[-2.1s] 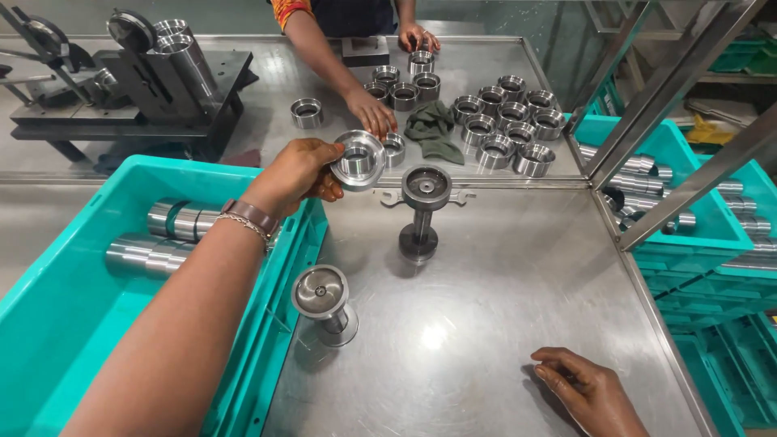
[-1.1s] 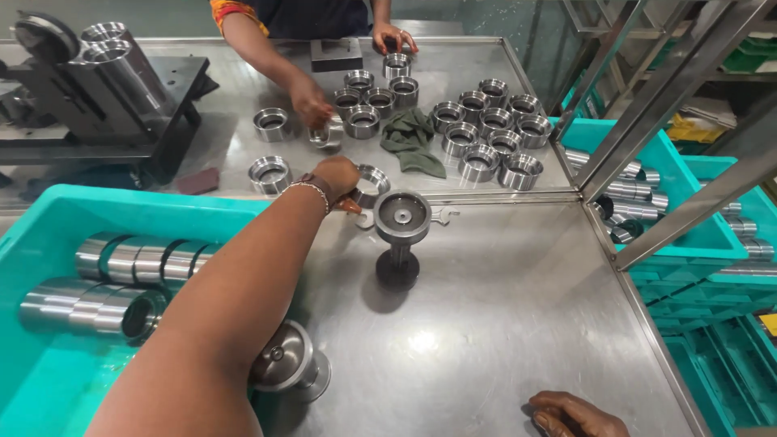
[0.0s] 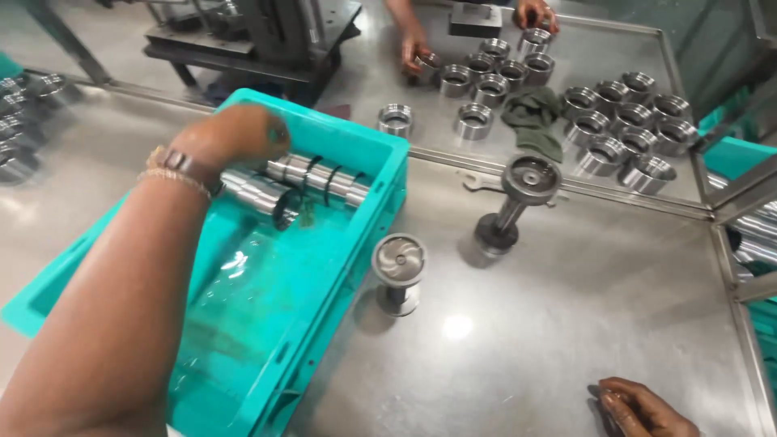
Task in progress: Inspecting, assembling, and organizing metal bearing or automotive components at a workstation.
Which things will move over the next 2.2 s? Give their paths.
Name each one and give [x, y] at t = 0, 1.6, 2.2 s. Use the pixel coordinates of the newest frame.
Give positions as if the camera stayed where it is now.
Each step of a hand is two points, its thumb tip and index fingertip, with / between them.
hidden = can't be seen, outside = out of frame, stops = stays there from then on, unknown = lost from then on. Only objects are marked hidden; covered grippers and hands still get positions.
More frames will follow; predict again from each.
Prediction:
right hand: [608, 395]/[608, 382] [621, 340]/[624, 330] [652, 328]/[652, 326]

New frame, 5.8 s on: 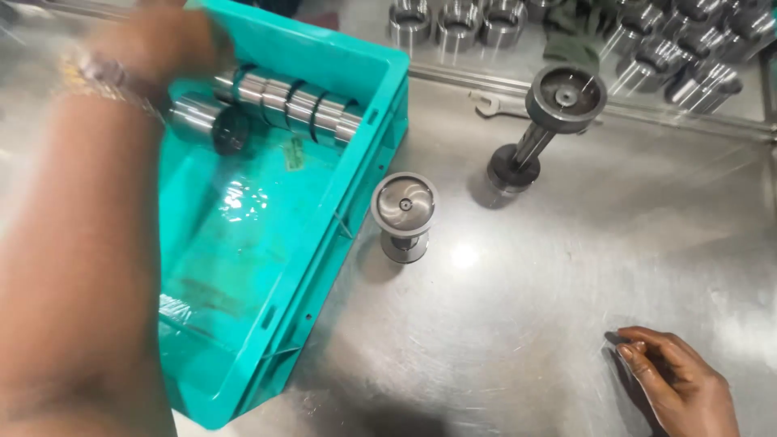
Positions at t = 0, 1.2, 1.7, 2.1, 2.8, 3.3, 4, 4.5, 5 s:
steel bearing ring: hidden outside [485, 46] [498, 29] stops
steel bearing ring: hidden hidden hidden [479, 15] [446, 39] [455, 17] stops
steel bearing ring: hidden hidden [252, 59] [252, 59] [252, 59] [252, 59] [265, 68] [254, 54] [266, 42]
left hand: [230, 91]/[219, 64] outside [469, 35]/[461, 17] [464, 15]/outside [455, 22]/[450, 4] outside [262, 71]/[247, 37] [281, 71]/[245, 18] [295, 62]/[262, 14]
right hand: [624, 349]/[623, 341] [610, 331]/[607, 321] [599, 327]/[598, 323] [614, 329]/[613, 326] [627, 326]/[620, 324] [623, 327]/[622, 323] [634, 326]/[628, 315] unknown

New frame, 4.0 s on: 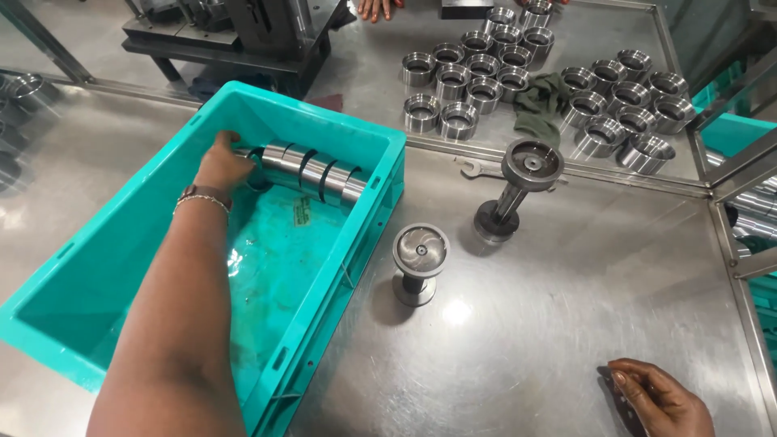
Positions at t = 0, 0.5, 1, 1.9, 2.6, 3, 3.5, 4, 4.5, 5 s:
steel bearing ring: [274, 157] [274, 157] [274, 157] [270, 148] [270, 148] [269, 149] [267, 145] [298, 66] [501, 106] [503, 118]
steel bearing ring: [249, 163] [238, 154] [251, 140] [246, 149] [248, 145] [247, 146] [245, 142] [267, 49] [493, 80] hidden
left hand: [248, 163]/[234, 135] [264, 163]/[233, 121] [278, 152]/[248, 115] [274, 159]/[241, 121] [274, 149]/[240, 116] [272, 152]/[242, 121] [271, 147]/[236, 115] [300, 75]/[266, 25] [504, 94]/[497, 54] [508, 120]/[517, 82]

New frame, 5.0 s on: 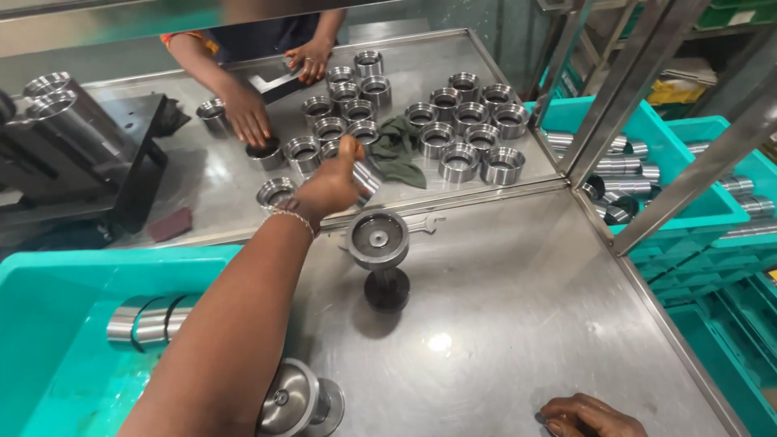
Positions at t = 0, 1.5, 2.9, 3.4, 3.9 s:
steel bearing ring: hidden [293, 201] hidden [277, 200] [277, 200]
left hand: [361, 188]/[357, 149] [282, 181]/[279, 175] [300, 194]/[303, 187] [353, 211]/[355, 193] [357, 200]/[357, 193]

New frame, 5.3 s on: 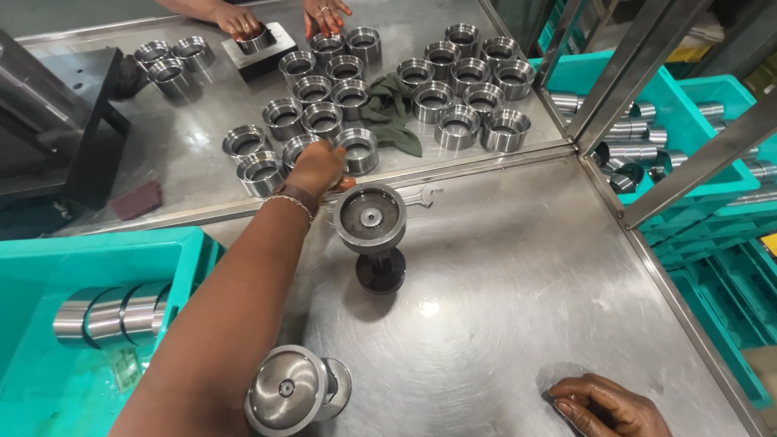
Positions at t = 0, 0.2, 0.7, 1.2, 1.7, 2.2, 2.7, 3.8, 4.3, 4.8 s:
steel bearing ring: [109, 316] [109, 316] [109, 316] [130, 314] [12, 266] [116, 187] [235, 159] [224, 167] stops
steel bearing ring: [75, 317] [75, 317] [75, 317] [94, 319] outside [48, 178] hidden [175, 162] [186, 186] hidden
left hand: [344, 148]/[341, 154] [293, 145]/[295, 133] [124, 314]/[72, 277] [137, 308]/[81, 260] outside [121, 174]/[36, 124] [232, 145]/[219, 131] [153, 157]/[142, 146] [175, 177]/[170, 173] [227, 169]/[216, 141]
right hand: [556, 403]/[557, 393] [556, 391]/[555, 384] [557, 369]/[553, 362] [568, 371]/[559, 362] [562, 360]/[555, 353] [557, 370]/[553, 364] [553, 374]/[552, 366] [557, 390]/[559, 381] [561, 395]/[560, 386] [563, 393]/[562, 384]

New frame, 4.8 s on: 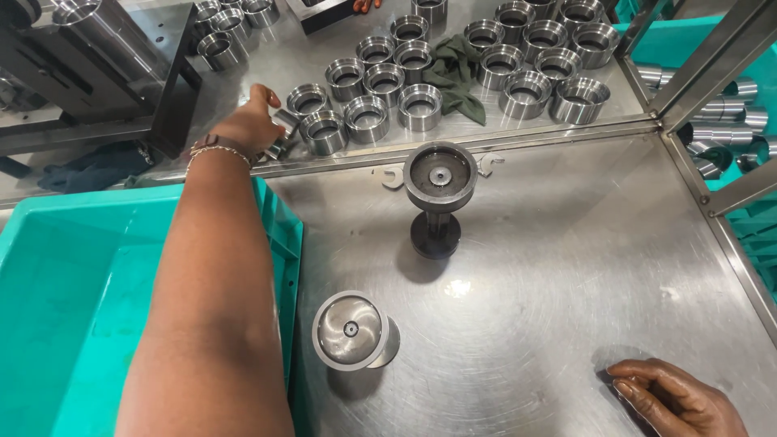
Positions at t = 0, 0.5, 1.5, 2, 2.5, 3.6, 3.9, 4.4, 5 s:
steel bearing ring: [159, 350] [159, 350] [159, 350] [122, 371] outside outside [179, 379] [195, 284] outside
steel bearing ring: [204, 337] [204, 337] [204, 337] [185, 360] [117, 360] [576, 286] [497, 145] [445, 114] [445, 114]
left hand: [285, 135]/[274, 106] [276, 122]/[262, 112] [220, 273]/[184, 233] [220, 309]/[193, 239] [147, 281]/[61, 208] [270, 311]/[233, 252] [236, 306]/[192, 256] [266, 311]/[212, 251] [227, 325]/[218, 261]
right hand: [623, 386]/[621, 377] [625, 387]/[618, 378] [611, 334]/[611, 323] [614, 350]/[605, 337] [610, 353]/[599, 336] [631, 267]/[582, 256] [496, 164]/[498, 152] [471, 60]/[472, 45] [316, 381]/[287, 335]

